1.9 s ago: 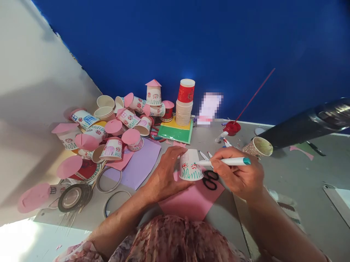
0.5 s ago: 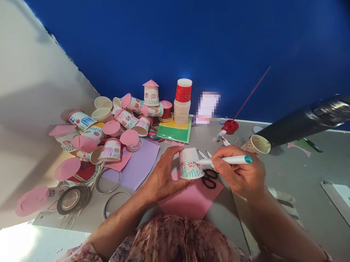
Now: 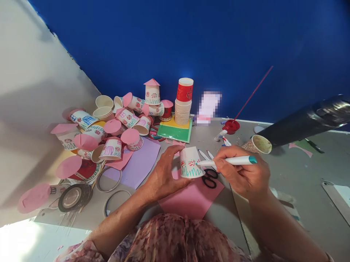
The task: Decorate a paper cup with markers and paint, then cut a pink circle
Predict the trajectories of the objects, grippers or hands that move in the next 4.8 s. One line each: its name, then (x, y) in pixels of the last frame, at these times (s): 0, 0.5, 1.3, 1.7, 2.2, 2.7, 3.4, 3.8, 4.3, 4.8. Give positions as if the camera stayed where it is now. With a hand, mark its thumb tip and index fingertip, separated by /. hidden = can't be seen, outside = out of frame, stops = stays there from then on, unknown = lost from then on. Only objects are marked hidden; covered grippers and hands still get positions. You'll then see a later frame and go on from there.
white marker with teal end: (227, 162) (225, 164) (224, 164) (220, 166) (224, 163) (226, 163) (226, 163) (225, 162) (244, 155) (241, 159)
right hand: (216, 158)/(216, 166) (213, 161)/(212, 168) (212, 160)/(212, 168) (209, 162)/(209, 169) (212, 159)/(213, 166) (214, 159)/(214, 166) (213, 158)/(213, 166) (214, 158)/(214, 166) (234, 153)/(227, 150) (232, 154)/(226, 157)

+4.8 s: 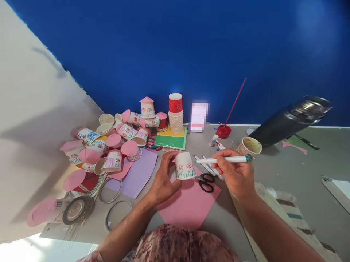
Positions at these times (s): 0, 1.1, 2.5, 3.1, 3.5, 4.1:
white paper cup with red flowers and green grass: (185, 166) (189, 170) stops
white marker with teal end: (225, 159) (218, 172) (222, 170) stops
left hand: (181, 178)/(180, 155) (182, 185)/(185, 158) (184, 187)/(187, 160) (186, 188)/(187, 160) stops
right hand: (216, 156)/(213, 159) (208, 170)/(207, 173) (210, 167)/(209, 172) stops

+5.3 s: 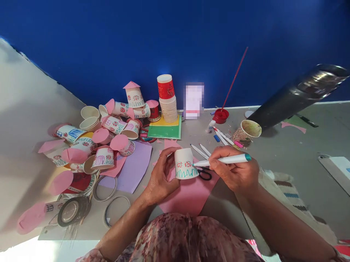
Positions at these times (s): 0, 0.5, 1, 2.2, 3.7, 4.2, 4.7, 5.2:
white marker with teal end: (222, 160) (221, 162) (219, 163) (215, 166) (223, 163) (224, 163) (228, 158) (203, 154)
left hand: (182, 179)/(179, 152) (183, 179)/(179, 152) (182, 180)/(180, 152) (178, 179)/(180, 152) (180, 178)/(180, 150) (181, 178)/(180, 151) (186, 179)/(178, 151) (189, 194)/(178, 148)
right hand: (210, 159)/(210, 166) (209, 161)/(208, 168) (207, 162)/(206, 168) (204, 163)/(203, 170) (211, 159)/(210, 166) (211, 159)/(211, 166) (214, 164)/(211, 151) (189, 189)/(191, 150)

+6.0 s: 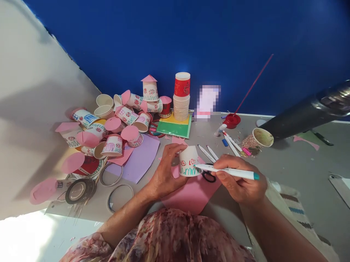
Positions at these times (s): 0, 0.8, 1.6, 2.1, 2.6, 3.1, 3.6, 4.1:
right hand: (216, 171)/(212, 169) (215, 171)/(212, 171) (219, 167)/(216, 170) (219, 166)/(217, 170) (219, 167)/(217, 171) (218, 167)/(216, 172) (218, 168)/(216, 173) (220, 166)/(218, 172)

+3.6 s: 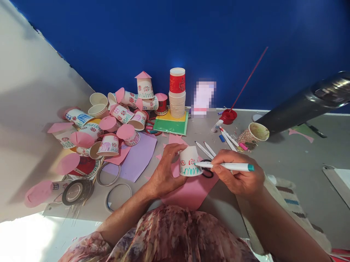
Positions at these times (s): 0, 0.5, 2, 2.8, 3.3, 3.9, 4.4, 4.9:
white marker with teal end: (225, 165) (226, 164) (229, 164) (225, 167) (231, 164) (237, 161) (231, 165) (227, 167)
right hand: (214, 164)/(212, 169) (216, 161)/(214, 167) (217, 161)/(215, 168) (213, 164)/(211, 169) (219, 161)/(217, 168) (225, 159)/(223, 163) (220, 162)/(218, 169) (216, 163)/(214, 169)

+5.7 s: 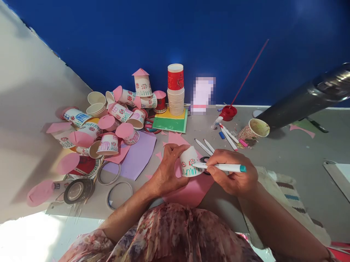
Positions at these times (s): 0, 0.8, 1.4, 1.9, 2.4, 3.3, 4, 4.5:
white marker with teal end: (219, 167) (233, 163) (234, 161) (236, 160) stops
right hand: (209, 165)/(207, 170) (223, 159)/(221, 167) (223, 158)/(221, 165) (225, 157)/(223, 165) (225, 156)/(223, 165) (224, 156)/(223, 164) (227, 155)/(225, 162) (227, 155)/(226, 162)

